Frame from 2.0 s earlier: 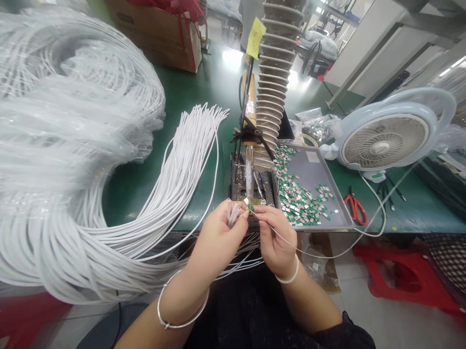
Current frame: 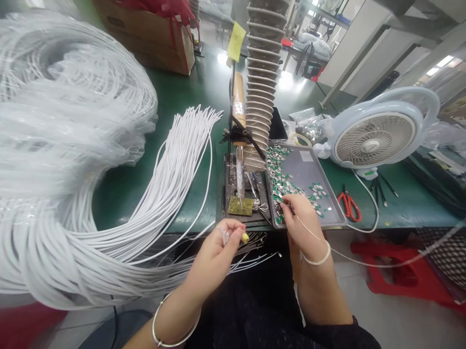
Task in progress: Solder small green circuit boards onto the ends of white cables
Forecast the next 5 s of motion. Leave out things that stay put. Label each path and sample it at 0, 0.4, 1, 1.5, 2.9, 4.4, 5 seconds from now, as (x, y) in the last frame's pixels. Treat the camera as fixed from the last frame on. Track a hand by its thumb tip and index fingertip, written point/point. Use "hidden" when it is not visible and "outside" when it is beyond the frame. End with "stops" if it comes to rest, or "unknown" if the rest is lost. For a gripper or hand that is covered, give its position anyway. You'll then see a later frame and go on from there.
thin solder wire: (360, 263) (361, 254) (338, 261) (341, 271) (342, 266) hidden (328, 254)
handful of white cables: (225, 236) (228, 224) (229, 222) (232, 219) (226, 220) (223, 214) (225, 220)
small green circuit board: hidden hidden (258, 220) (249, 219) (246, 214) (246, 208) (245, 213)
left hand: (241, 228)/(245, 232) (237, 226)/(243, 228) (241, 222)/(240, 225) (245, 220)/(247, 225) (244, 216)/(243, 217) (242, 211)/(240, 210) (240, 216)/(241, 216)
right hand: (286, 204)/(279, 202) (282, 202)/(275, 201) (265, 221)/(258, 221) (259, 224)/(252, 220) (260, 232)/(253, 224) unknown

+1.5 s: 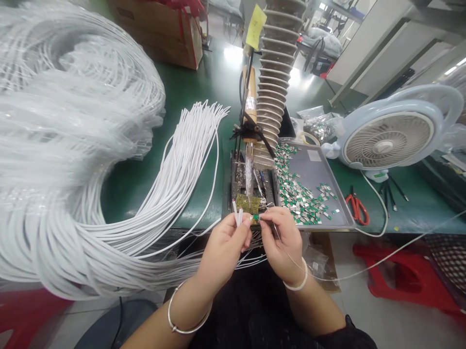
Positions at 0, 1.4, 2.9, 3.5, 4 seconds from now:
thin solder wire: (353, 276) (355, 271) hidden (340, 258) (348, 257)
small green circuit board: (256, 218) (253, 213) (254, 207) (252, 212) (254, 217)
left hand: (252, 219)/(253, 223) (251, 215)/(249, 215) (249, 210)/(248, 208) (247, 214)/(248, 215) (247, 215)/(250, 220)

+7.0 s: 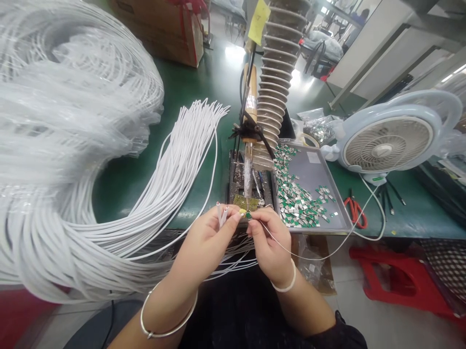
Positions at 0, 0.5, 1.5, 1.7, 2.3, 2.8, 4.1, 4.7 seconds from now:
thin solder wire: (339, 248) (342, 254) (339, 253) (339, 255) (340, 253) (346, 261) (355, 269) (352, 271)
handful of white cables: (222, 217) (230, 226) (228, 215) (226, 216) (225, 217) (228, 232) (238, 224) (235, 224)
small green circuit board: (248, 215) (252, 218) (247, 205) (247, 205) (246, 206) (251, 225) hidden hidden
small green circuit board: hidden hidden hidden hidden hidden hidden (267, 212) (253, 221)
left hand: (239, 213)/(244, 220) (248, 223)/(248, 228) (245, 212)/(245, 216) (244, 211)/(244, 216) (243, 213)/(243, 216) (243, 225)/(249, 233) (249, 225)/(240, 232) (251, 220)/(244, 231)
right hand: (254, 222)/(248, 220) (261, 221)/(251, 211) (259, 222)/(249, 217) (258, 223)/(250, 218) (257, 224)/(248, 219) (268, 232)/(258, 227) (278, 214)/(271, 214) (261, 226)/(255, 222)

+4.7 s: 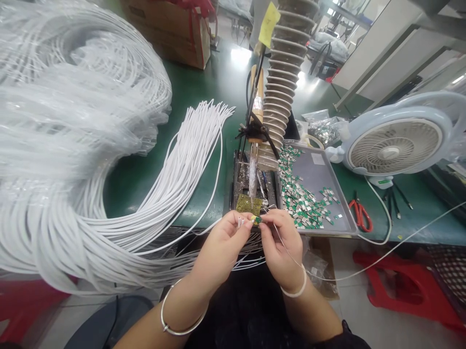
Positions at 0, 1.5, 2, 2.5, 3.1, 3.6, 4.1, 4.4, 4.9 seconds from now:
thin solder wire: (357, 273) (345, 265) (354, 270) (354, 268) (349, 262) (353, 270) (354, 271) (353, 272) (361, 275)
small green circuit board: (257, 220) (255, 211) (255, 210) (255, 208) (255, 210) (256, 213) (255, 208) (254, 211) (256, 222)
left hand: (255, 219)/(248, 230) (250, 214)/(246, 222) (249, 213)/(246, 220) (249, 211)/(247, 216) (248, 212)/(247, 217) (248, 215)/(245, 224) (247, 209)/(243, 219) (247, 213)/(244, 221) (250, 221)/(247, 230)

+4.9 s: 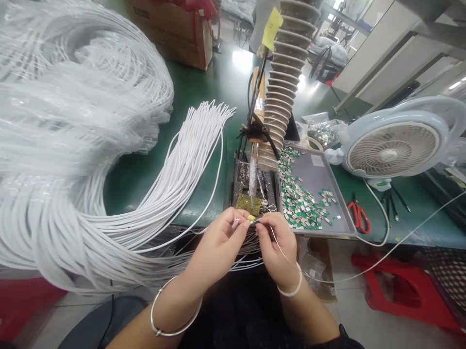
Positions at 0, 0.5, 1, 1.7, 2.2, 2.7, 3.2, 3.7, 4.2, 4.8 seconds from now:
thin solder wire: (358, 274) (358, 282) (339, 256) (341, 255) (345, 255) (360, 277) (375, 270) (375, 275) (372, 276) (348, 263)
handful of white cables: (236, 223) (234, 226) (233, 217) (230, 213) (229, 216) (229, 235) (228, 230) (234, 228) (237, 224) (237, 224)
small green circuit board: (256, 221) (255, 217) (252, 206) (250, 203) (249, 205) hidden hidden hidden hidden hidden
small green circuit board: hidden hidden hidden hidden hidden hidden hidden hidden (293, 205) (259, 224)
left hand: (249, 221)/(246, 229) (252, 224)/(248, 230) (251, 214)/(247, 220) (248, 211)/(245, 217) (246, 214)/(243, 218) (240, 230)/(248, 230) (242, 225)/(245, 226) (245, 224)/(249, 223) (248, 224)/(246, 225) (253, 220)/(252, 232)
right hand: (262, 224)/(256, 225) (267, 228)/(265, 211) (265, 224)/(256, 219) (262, 220)/(253, 214) (261, 222)/(253, 215) (281, 230)/(273, 223) (299, 206)/(298, 205) (297, 207)/(293, 204) (295, 207)/(291, 205) (268, 224)/(262, 222)

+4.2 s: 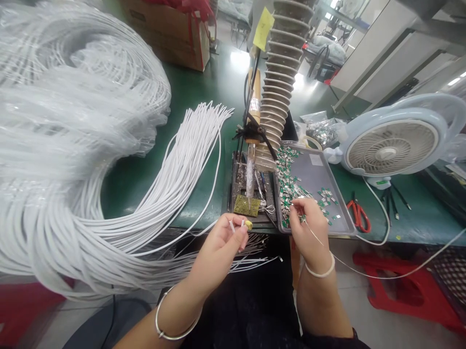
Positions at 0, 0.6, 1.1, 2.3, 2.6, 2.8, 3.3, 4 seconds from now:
thin solder wire: (371, 276) (347, 264) (347, 259) (348, 269) (341, 260) (352, 274) (346, 267) (345, 267)
small green circuit board: (292, 206) (258, 225) (259, 224) (253, 214) (253, 210) (253, 209) (253, 208) (252, 213)
left hand: (246, 225)/(245, 226) (251, 221)/(251, 233) (257, 225)/(252, 232) (249, 215)/(246, 225) (249, 213)/(244, 220) (250, 212)/(245, 219) (249, 212)/(245, 219) (249, 215)/(245, 224)
right hand: (293, 208)/(289, 205) (266, 225)/(260, 223) (266, 225)/(262, 224) (263, 233)/(259, 225) (260, 227)/(254, 219) (260, 226)/(253, 218) (259, 225)/(253, 218) (265, 231)/(258, 220)

